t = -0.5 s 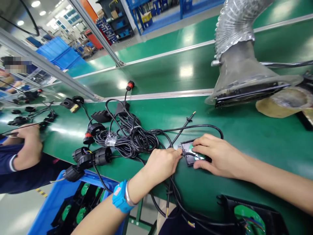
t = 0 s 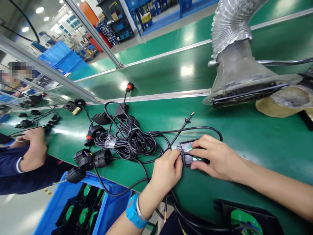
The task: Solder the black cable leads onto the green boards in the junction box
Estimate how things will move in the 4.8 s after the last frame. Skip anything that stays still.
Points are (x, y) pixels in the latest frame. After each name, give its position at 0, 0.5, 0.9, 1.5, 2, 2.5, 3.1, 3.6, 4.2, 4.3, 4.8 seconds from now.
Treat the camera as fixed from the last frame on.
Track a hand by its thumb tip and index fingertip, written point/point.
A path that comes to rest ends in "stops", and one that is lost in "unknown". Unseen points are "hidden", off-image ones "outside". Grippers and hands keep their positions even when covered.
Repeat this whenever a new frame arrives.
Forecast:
black junction box with green board: (192, 152) (193, 148) (191, 144) (195, 138) stops
black junction box with green board: (247, 221) (247, 221) (247, 221) (226, 182) (222, 180) (217, 178) (215, 175) (210, 168) (204, 169) (203, 168) (198, 176)
black cable lead: (201, 221) (201, 221) (201, 221) (208, 206) (225, 173) (241, 139) (233, 142) (233, 147) (236, 145) (236, 144) (258, 159)
left hand: (178, 157)/(180, 157) (179, 157)/(180, 152) (176, 152)/(176, 146) (215, 215)/(207, 182) (253, 177)/(243, 182) (225, 195)/(220, 167) (222, 191)/(216, 162) (223, 187)/(223, 168) (218, 186)/(221, 166) (218, 185)/(223, 165) (195, 195)/(192, 183)
right hand: (192, 164)/(189, 155) (183, 168)/(183, 154) outside/(221, 175) (238, 188)/(227, 169) (222, 184)/(226, 177) (236, 158)/(232, 152) (234, 172)/(230, 173) (235, 175)/(232, 175) (236, 173)/(227, 172) (236, 173)/(230, 175) (212, 176)/(203, 177)

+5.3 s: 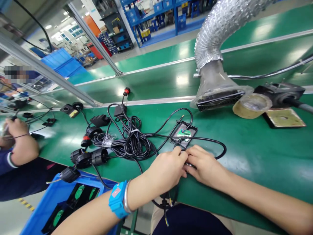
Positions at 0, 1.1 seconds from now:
black junction box with green board: (186, 162) (183, 157)
left hand: (183, 169)/(183, 162) (164, 160)/(169, 163)

